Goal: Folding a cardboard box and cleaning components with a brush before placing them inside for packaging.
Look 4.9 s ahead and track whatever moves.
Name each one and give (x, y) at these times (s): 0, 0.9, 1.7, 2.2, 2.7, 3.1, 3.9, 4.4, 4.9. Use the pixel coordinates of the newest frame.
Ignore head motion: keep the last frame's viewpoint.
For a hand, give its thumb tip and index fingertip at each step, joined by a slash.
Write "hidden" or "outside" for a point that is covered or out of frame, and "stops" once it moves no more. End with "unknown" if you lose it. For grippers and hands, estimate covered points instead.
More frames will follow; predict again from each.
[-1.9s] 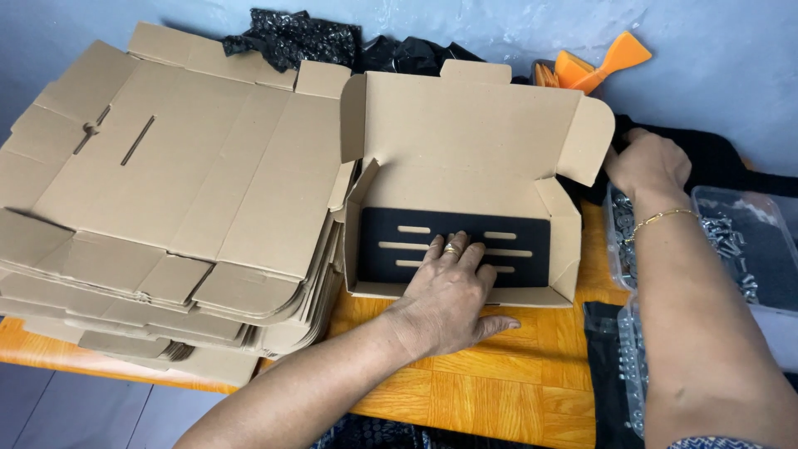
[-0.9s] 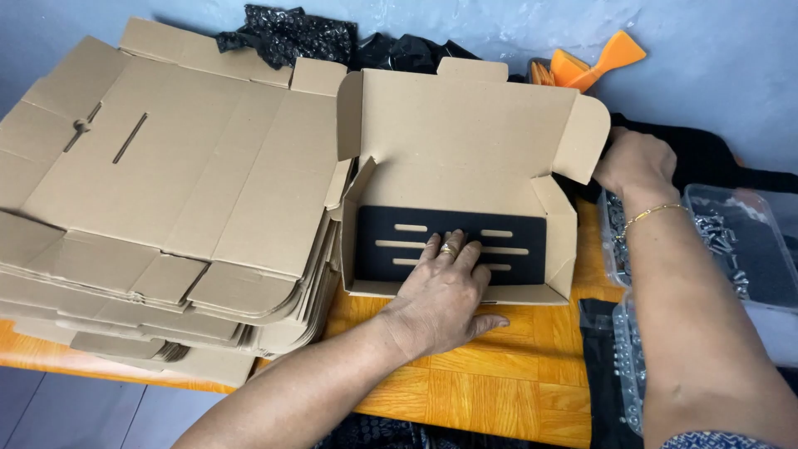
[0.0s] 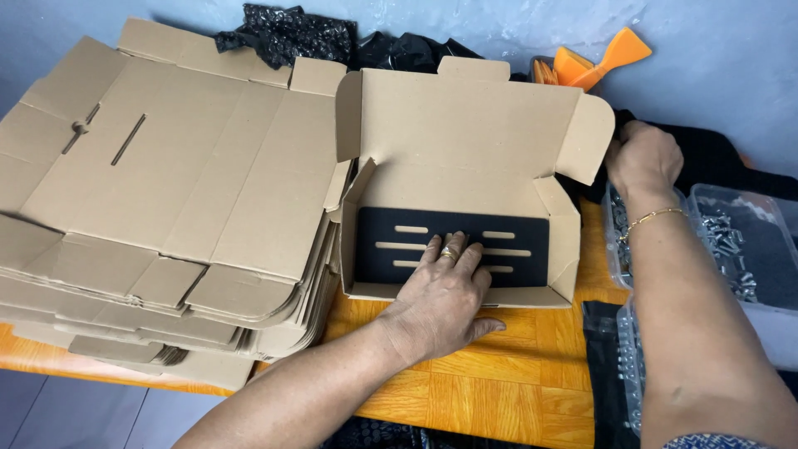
black felt sheet: (686, 152) (717, 155) (704, 150) (694, 141) (728, 139) (611, 302) (504, 371) (504, 377) (477, 359)
paintbrush with cream and orange handle: hidden (681, 344) (681, 344) (681, 344) (681, 344) (681, 344) (713, 386) (721, 387) (744, 389)
left hand: (501, 327)/(481, 276) (495, 326)/(483, 274) (491, 325)/(481, 275) (491, 325)/(481, 277) (513, 305)/(506, 276) (527, 306)/(529, 307) (412, 333)/(437, 318) (459, 393)/(474, 346) (428, 382)/(442, 333)
right hand: (619, 140)/(621, 150) (634, 148)/(624, 150) (613, 161)/(620, 154) (743, 108)/(740, 122) outside (586, 346)/(588, 320) (714, 414)/(732, 393) (723, 413)/(744, 392) (761, 427)/(779, 413)

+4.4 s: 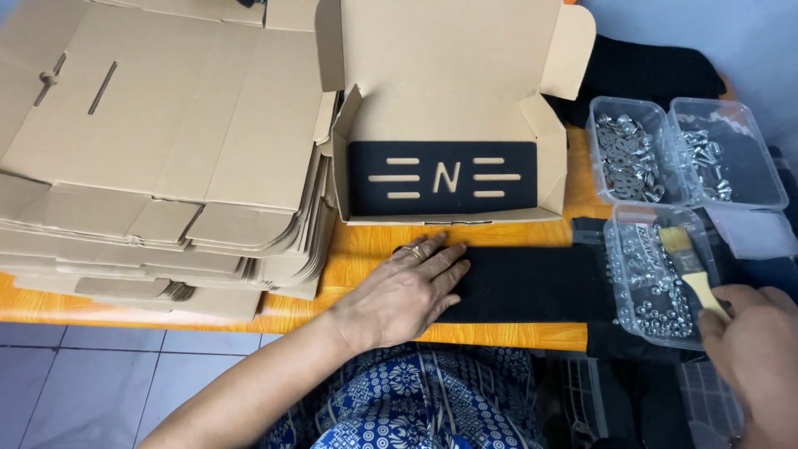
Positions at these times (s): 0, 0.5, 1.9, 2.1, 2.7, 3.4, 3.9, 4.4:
black felt sheet: (501, 284) (474, 273) (471, 279) (475, 282) (471, 277) (472, 270) stops
paintbrush with cream and orange handle: (702, 289) (722, 278) (566, 296) (625, 302) (562, 315) (440, 302) (628, 295) (624, 298)
left hand: (460, 302)/(471, 260) (429, 299)/(439, 253) (432, 280)/(441, 245) (432, 282)/(441, 244) (436, 279)/(439, 240) (412, 255)/(427, 227) (428, 266)/(428, 231) (430, 272)/(426, 240)
right hand: (704, 312)/(722, 292) (737, 307)/(754, 296) (591, 309)/(594, 301) (636, 303)/(645, 301) (572, 337)/(579, 335) (443, 325)/(449, 322) (634, 294)/(649, 305) (632, 300)/(644, 305)

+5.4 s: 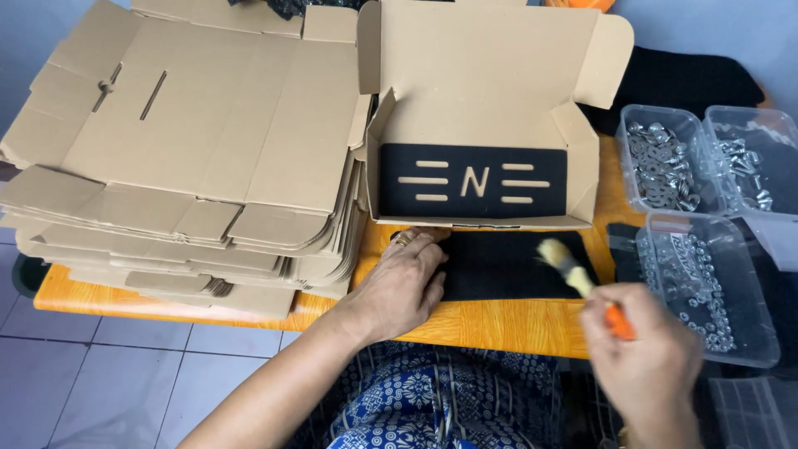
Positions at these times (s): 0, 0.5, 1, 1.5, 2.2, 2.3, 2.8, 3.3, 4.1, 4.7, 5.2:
black felt sheet: (494, 266) (493, 264) (495, 263) (498, 259) (497, 259) (501, 261) (498, 259) (499, 259) (505, 265) (499, 267) (526, 281)
paintbrush with cream and orange handle: (583, 286) (558, 302) (542, 304) (489, 302) (588, 273) (627, 277) (622, 279) (589, 279) (527, 317) (540, 313) (728, 325)
left hand: (443, 278)/(445, 264) (438, 282)/(443, 261) (440, 284)/(445, 265) (462, 278)/(458, 244) (463, 283)/(448, 259) (464, 282)/(449, 258) (463, 282)/(449, 263) (452, 285)/(449, 261) (457, 296)/(455, 239) (457, 300)/(448, 232) (467, 280)/(483, 269)
right hand: (595, 304)/(597, 305) (576, 318)/(580, 319) (566, 320)/(569, 317) (511, 324)/(515, 313) (603, 289)/(603, 296) (629, 282)/(636, 292) (622, 291)/(632, 298) (592, 297)/(602, 300) (536, 341)/(545, 332) (553, 336)/(562, 329) (753, 353)/(750, 347)

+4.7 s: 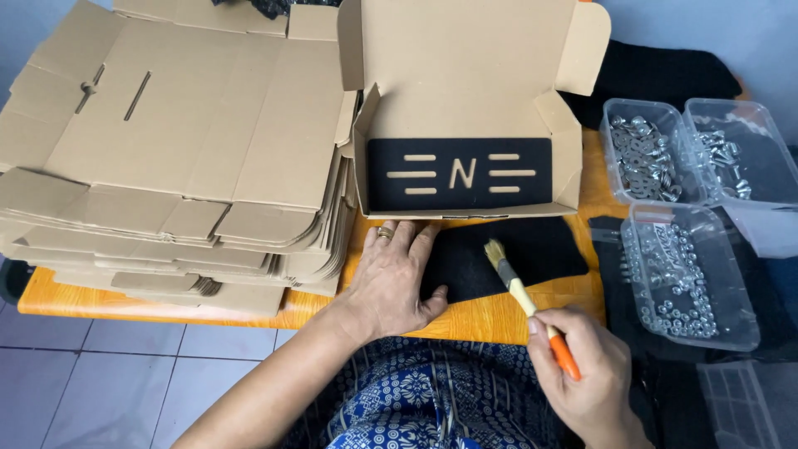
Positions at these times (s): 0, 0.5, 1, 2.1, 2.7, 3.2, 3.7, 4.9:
black felt sheet: (486, 259) (510, 270) (525, 279) (508, 253) (507, 252) stops
paintbrush with cream and orange handle: (526, 303) (708, 310) (502, 318) (498, 293) (503, 308) (516, 309) (498, 290) (581, 309)
left hand: (446, 294)/(435, 226) (453, 271)/(468, 259) (449, 297)/(453, 280) (447, 288)/(449, 265) (443, 290)/(449, 263) (445, 289)/(451, 259) (443, 292)/(444, 222) (434, 259)/(437, 252)
right hand: (539, 325)/(548, 319) (732, 337)/(729, 331) (526, 337)/(530, 331) (517, 310)/(522, 299) (520, 331)/(528, 320) (535, 328)/(542, 318) (500, 320)/(505, 314) (603, 340)/(618, 330)

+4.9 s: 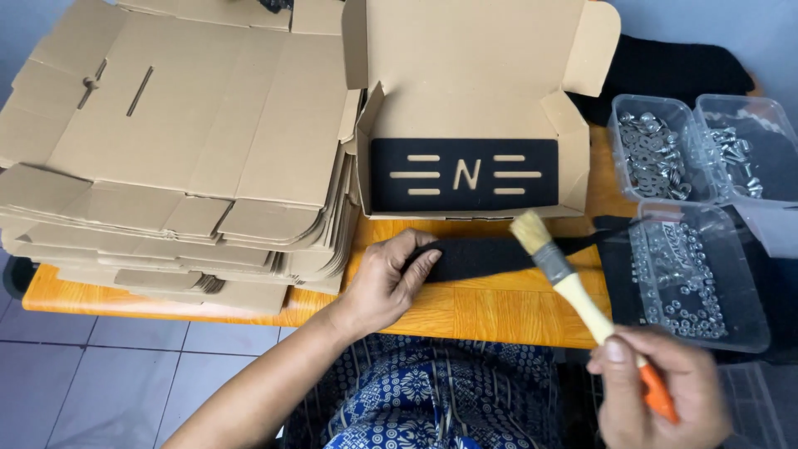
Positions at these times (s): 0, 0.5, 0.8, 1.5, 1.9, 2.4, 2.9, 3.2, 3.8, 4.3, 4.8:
paintbrush with cream and orange handle: (586, 309) (546, 363) (566, 311) (623, 277) (553, 312) (523, 322) (545, 327) (632, 289) (627, 310) (613, 300) (625, 274)
left hand: (437, 258)/(440, 251) (442, 264)/(438, 228) (431, 278)/(451, 251) (431, 272)/(446, 246) (430, 271)/(444, 243) (430, 270)/(444, 244) (431, 274)/(447, 249) stops
right hand: (608, 341)/(623, 331) (516, 357)/(525, 342) (560, 313)/(559, 318) (613, 288)/(620, 296) (552, 328)/(556, 329) (521, 351)/(524, 344) (541, 356)/(546, 346) (625, 312)/(636, 314) (620, 331)/(633, 332) (604, 320)/(619, 318) (619, 291)/(631, 293)

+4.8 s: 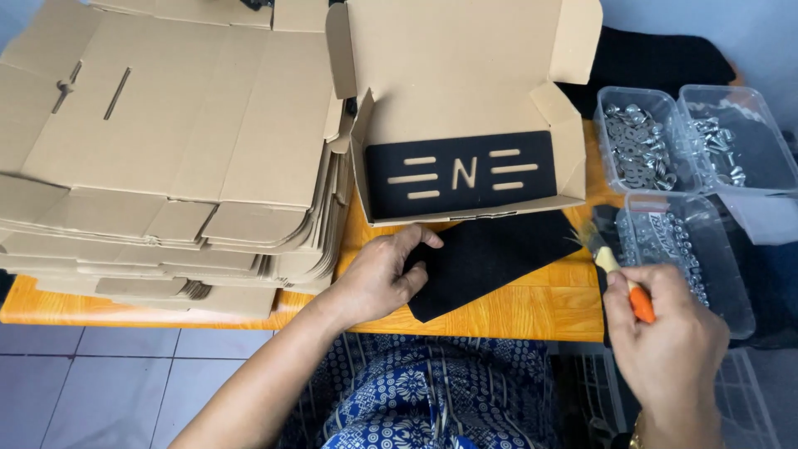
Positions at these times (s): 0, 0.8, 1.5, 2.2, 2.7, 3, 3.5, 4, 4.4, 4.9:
black felt sheet: (490, 258) (489, 266) (491, 269) (484, 279) (495, 264) (505, 257) (470, 193) (467, 199) stops
paintbrush with cream and orange handle: (610, 266) (710, 276) stops
left hand: (418, 272)/(439, 249) (417, 278)/(438, 247) (427, 283)/(435, 240) (428, 273)/(428, 235) (415, 251)/(423, 205) (410, 243)/(412, 200) (364, 181)/(385, 134) (367, 189)/(385, 180) (378, 187)/(390, 177) (381, 194)/(393, 181)
right hand: (608, 283)/(620, 285) (721, 295)/(735, 285) (700, 310)/(715, 280) (542, 316)/(556, 267) (573, 271)/(576, 257) (630, 268)/(641, 256) (569, 195)/(544, 187) (548, 208)/(539, 196) (514, 210)/(515, 179) (496, 203)/(511, 164)

